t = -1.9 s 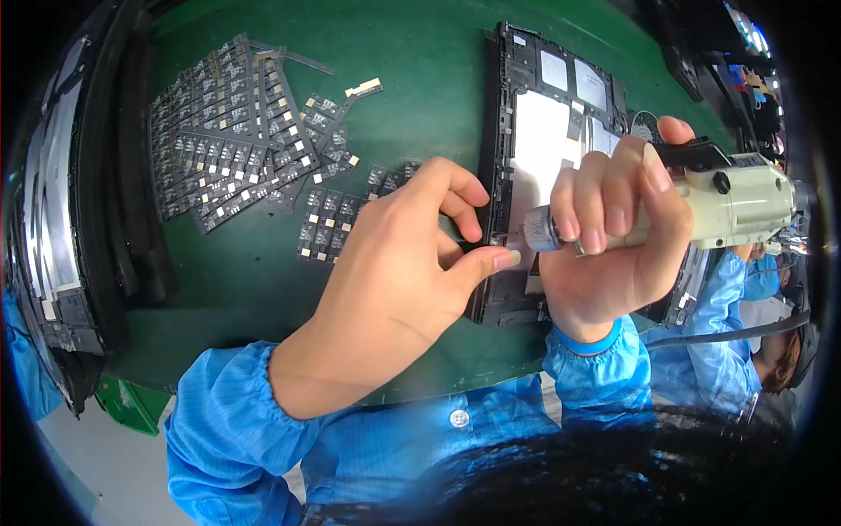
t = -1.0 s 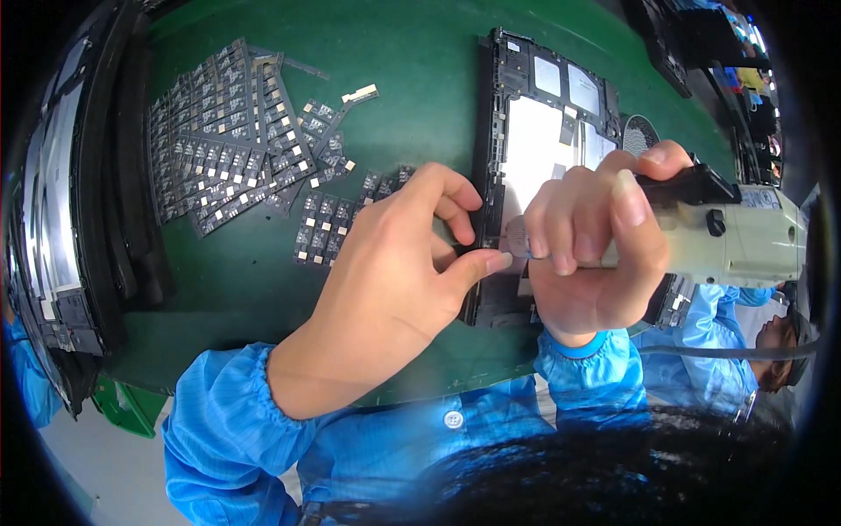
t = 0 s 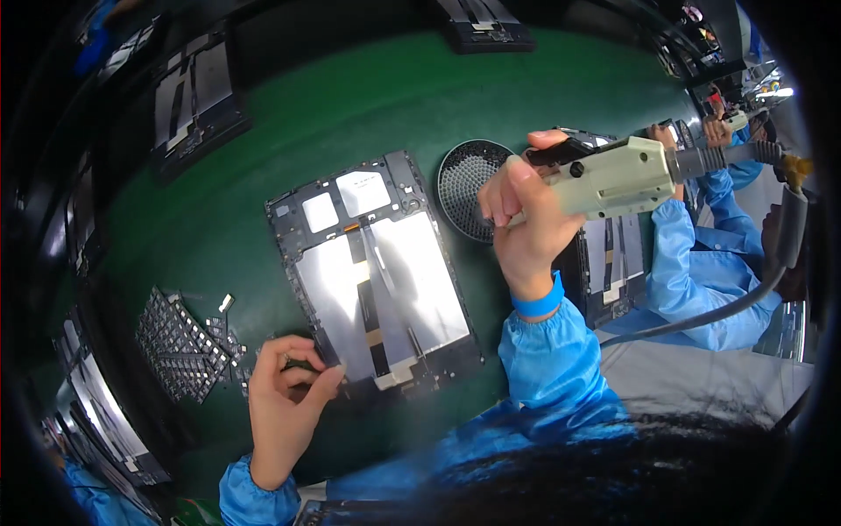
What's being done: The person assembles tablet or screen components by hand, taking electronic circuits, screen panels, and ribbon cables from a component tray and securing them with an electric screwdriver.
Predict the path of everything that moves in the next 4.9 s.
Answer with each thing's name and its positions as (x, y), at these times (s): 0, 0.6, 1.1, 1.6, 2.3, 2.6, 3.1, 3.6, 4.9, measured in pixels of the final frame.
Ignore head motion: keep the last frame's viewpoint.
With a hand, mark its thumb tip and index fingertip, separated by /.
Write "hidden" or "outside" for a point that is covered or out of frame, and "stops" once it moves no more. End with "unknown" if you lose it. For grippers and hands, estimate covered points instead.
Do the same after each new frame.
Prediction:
cream electric screwdriver: (598, 181) (587, 168) (571, 313) (374, 420) (349, 427) (358, 428) (352, 428) (373, 425) (360, 438)
black and silver tablet assembly: (373, 279) (375, 264) (293, 362) (269, 376) (266, 371) (266, 371) (267, 371) (242, 387) (232, 396)
right hand: (520, 161)/(532, 132) (496, 153)/(509, 134) (502, 284)/(524, 186) (347, 391)/(323, 355) (331, 402)/(313, 369) (332, 400)/(321, 371) (331, 404)/(321, 377) (362, 409)/(340, 364) (348, 421)/(326, 385)

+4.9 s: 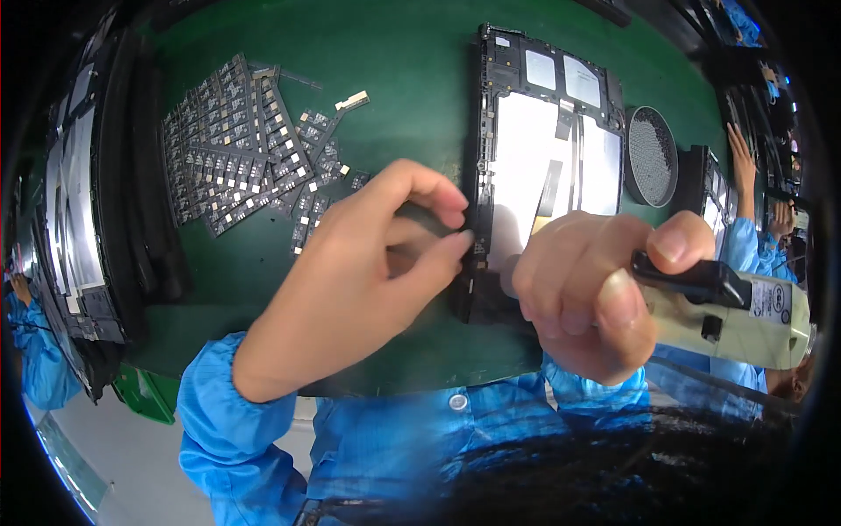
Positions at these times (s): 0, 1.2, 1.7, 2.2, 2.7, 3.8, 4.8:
cream electric screwdriver: (694, 310) (648, 263) (760, 225) hidden hidden (748, 223) (763, 258)
black and silver tablet assembly: (549, 168) (613, 174) (679, 237) hidden hidden hidden hidden
black and silver tablet assembly: outside outside outside outside outside outside (575, 166)
black and silver tablet assembly: hidden outside outside outside outside (50, 205) (50, 205)
left hand: (462, 254)/(449, 219) (483, 289)/(474, 221) (462, 268)/(441, 199) outside (152, 23)/outside (519, 10)/outside (533, 282)/(484, 198)
right hand: (623, 298)/(676, 227) (504, 250)/(547, 226) (737, 225)/(748, 183) (701, 196)/(707, 180) (672, 150)/(682, 137) (717, 221)/(723, 195) (749, 227)/(758, 198)

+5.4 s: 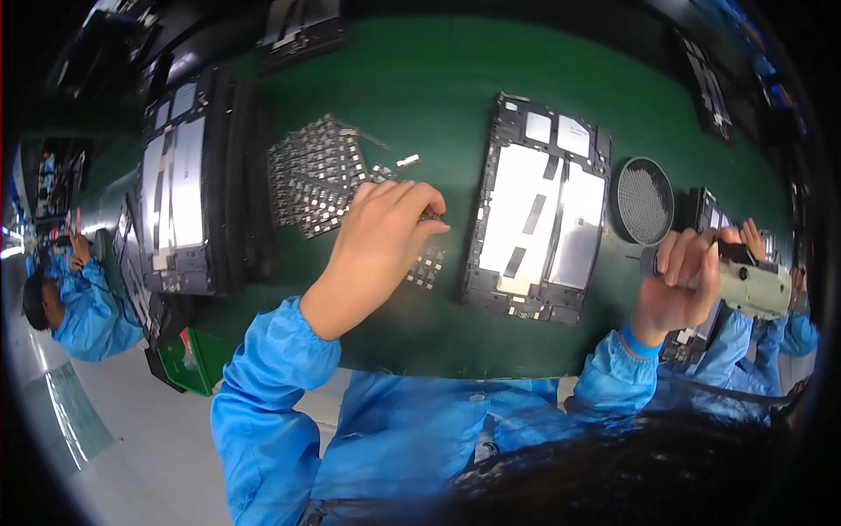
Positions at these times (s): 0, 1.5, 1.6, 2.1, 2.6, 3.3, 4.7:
cream electric screwdriver: (738, 279) (735, 261) (734, 261) (732, 255) (726, 234) (596, 248) (718, 269)
black and silver tablet assembly: (541, 210) (535, 204) (536, 206) (535, 205) (531, 202) (533, 191) (534, 209)
left hand: (438, 225)/(435, 209) (448, 257)/(441, 230) (447, 258)/(441, 230) (445, 261)/(440, 233) (452, 262)/(447, 233) (471, 261)/(468, 228) (471, 262)/(462, 219)
right hand: (713, 252)/(723, 219) (707, 214)/(721, 209) (703, 213)/(718, 208) (700, 207)/(714, 203) (700, 198)/(708, 197) (565, 217)/(587, 171) (636, 217)/(671, 184)

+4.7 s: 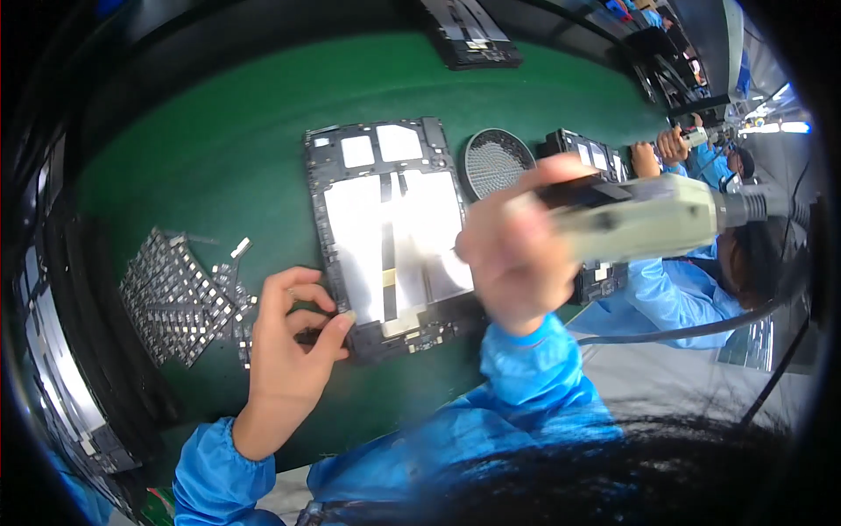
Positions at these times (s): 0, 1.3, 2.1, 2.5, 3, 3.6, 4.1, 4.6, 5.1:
cream electric screwdriver: (624, 218) (647, 197) (417, 324) (439, 318) (584, 259) (623, 182) (621, 182) (630, 183) (646, 207)
black and silver tablet assembly: (392, 239) (391, 228) (366, 236) (368, 235) (378, 236) (407, 215) (405, 215) (415, 212) (393, 233)
left hand: (351, 323)/(322, 282) (348, 305)/(325, 267) (347, 302)/(325, 265) (347, 300)/(327, 266) (349, 302)/(330, 271) (342, 313)/(319, 280) (334, 324)/(312, 284) (340, 320)/(318, 280) (345, 308)/(324, 278)
right hand: (505, 207)/(533, 152) (598, 160)/(619, 130) (384, 307)/(375, 249) (383, 299)/(386, 243) (527, 236)/(547, 182) (572, 151)/(586, 135) (572, 152)/(587, 140) (574, 151)/(586, 141) (603, 173)/(617, 138)

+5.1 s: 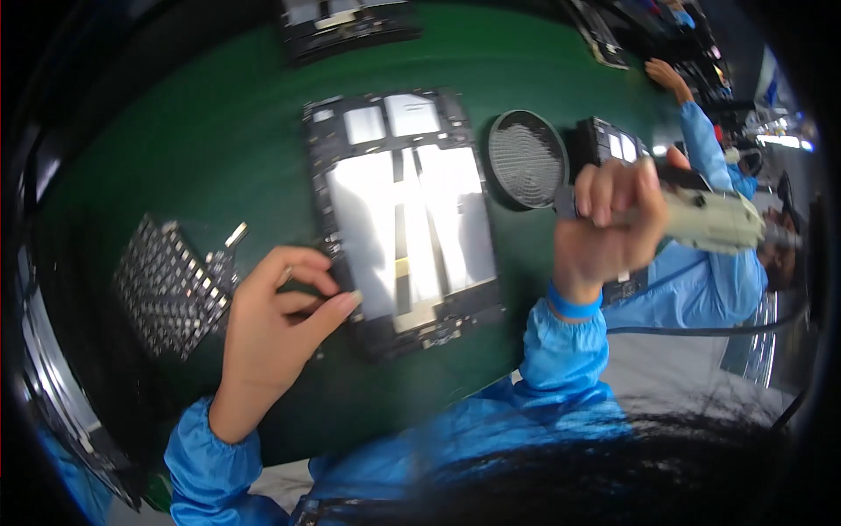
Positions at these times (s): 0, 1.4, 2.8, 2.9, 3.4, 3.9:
cream electric screwdriver: (690, 217) (449, 338) (692, 220) (693, 224) (669, 205) (704, 245)
black and silver tablet assembly: (405, 224) (372, 226) outside stops
black and silver tablet assembly: (348, 20) (348, 20) (348, 20) (266, 19) (221, 37) (348, 182)
left hand: (348, 303)/(326, 268) (352, 302)/(334, 266) (391, 33)/outside (289, 60)/(256, 11) (167, 79)/(187, 74) (354, 307)/(297, 229)
right hand: (648, 172)/(663, 133) (390, 306)/(397, 260) (663, 193)/(666, 160) (658, 192)/(663, 163) (625, 161)/(636, 146) (678, 203)/(690, 182)

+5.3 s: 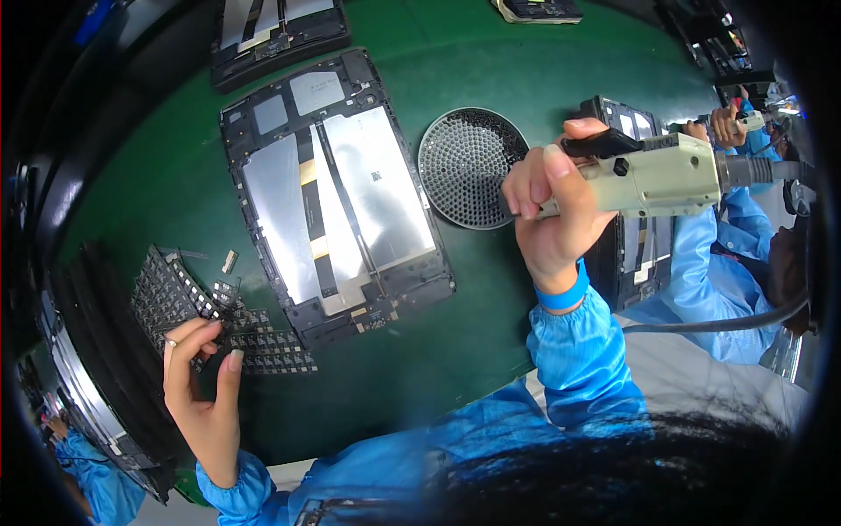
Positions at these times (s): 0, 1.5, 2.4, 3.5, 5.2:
cream electric screwdriver: (637, 178) (653, 235) (416, 331) (270, 279) (658, 200)
black and silver tablet assembly: (336, 200) (336, 200) (336, 200) (328, 185) (337, 198)
left hand: (237, 356)/(217, 330) (267, 355)/(259, 346) (290, 286)/(279, 273) (300, 292)/(267, 260) (297, 295)/(264, 258)
right hand: (557, 155)/(567, 115) (609, 194)/(592, 114) (300, 268)/(246, 179) (235, 237)/(212, 191) (583, 166)/(595, 123)

